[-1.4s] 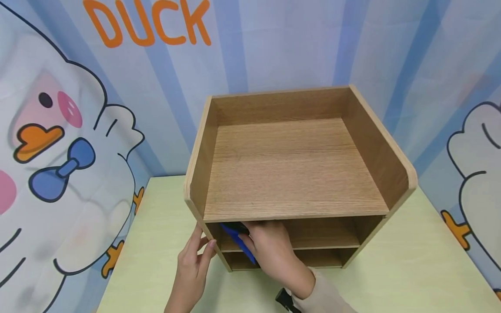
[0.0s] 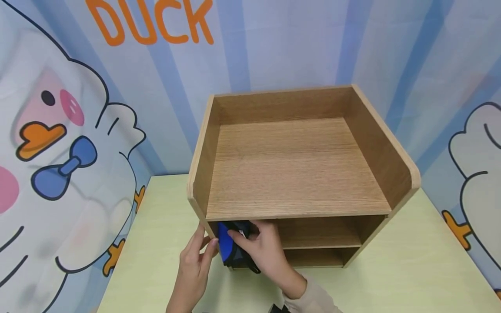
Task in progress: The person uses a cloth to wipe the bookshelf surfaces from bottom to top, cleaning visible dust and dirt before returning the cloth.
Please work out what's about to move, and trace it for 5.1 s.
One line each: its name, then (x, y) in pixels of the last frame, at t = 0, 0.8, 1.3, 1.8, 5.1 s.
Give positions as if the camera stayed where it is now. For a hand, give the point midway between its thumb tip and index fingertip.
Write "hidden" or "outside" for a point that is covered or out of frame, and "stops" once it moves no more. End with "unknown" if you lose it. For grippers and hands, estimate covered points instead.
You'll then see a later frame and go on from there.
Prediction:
blue and black cloth: (233, 243) (231, 237) (234, 235) hidden (294, 221)
right hand: (231, 218) (237, 202) (242, 207) unknown

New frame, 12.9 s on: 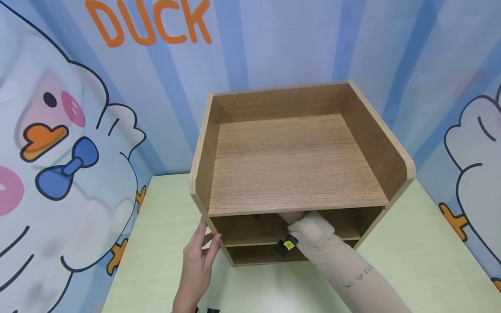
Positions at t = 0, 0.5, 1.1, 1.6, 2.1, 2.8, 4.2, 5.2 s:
blue and black cloth: hidden hidden (235, 240) (237, 244) (245, 241) (306, 237) (314, 235) (316, 241)
left hand: (217, 216) (217, 216) (217, 216) (217, 215) (218, 217) (219, 220) (275, 240) (304, 248)

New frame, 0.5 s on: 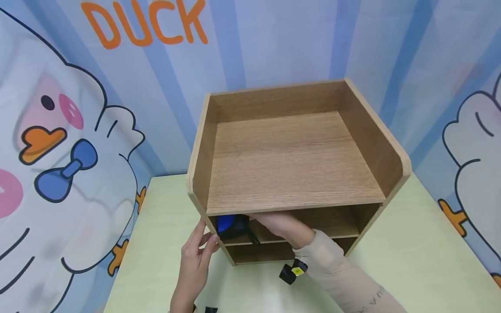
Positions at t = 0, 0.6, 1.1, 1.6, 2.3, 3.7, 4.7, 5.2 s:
blue and black cloth: hidden (234, 240) (236, 243) (245, 240) (305, 235) (313, 233) (315, 239) (316, 238)
left hand: (216, 215) (216, 215) (216, 215) (217, 216) (218, 219) (274, 238) (302, 246) (319, 245)

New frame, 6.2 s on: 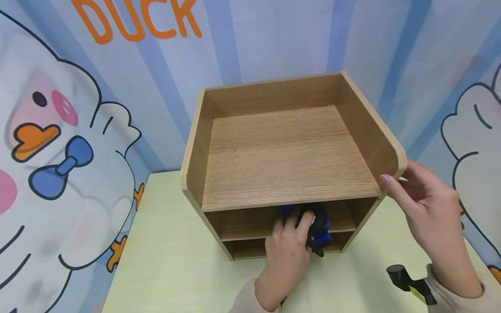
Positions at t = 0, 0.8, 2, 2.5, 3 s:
blue and black cloth: (315, 226) (331, 226) (339, 227) (347, 223) (343, 219)
left hand: (301, 220) (321, 220) (331, 220) (339, 213) (332, 198)

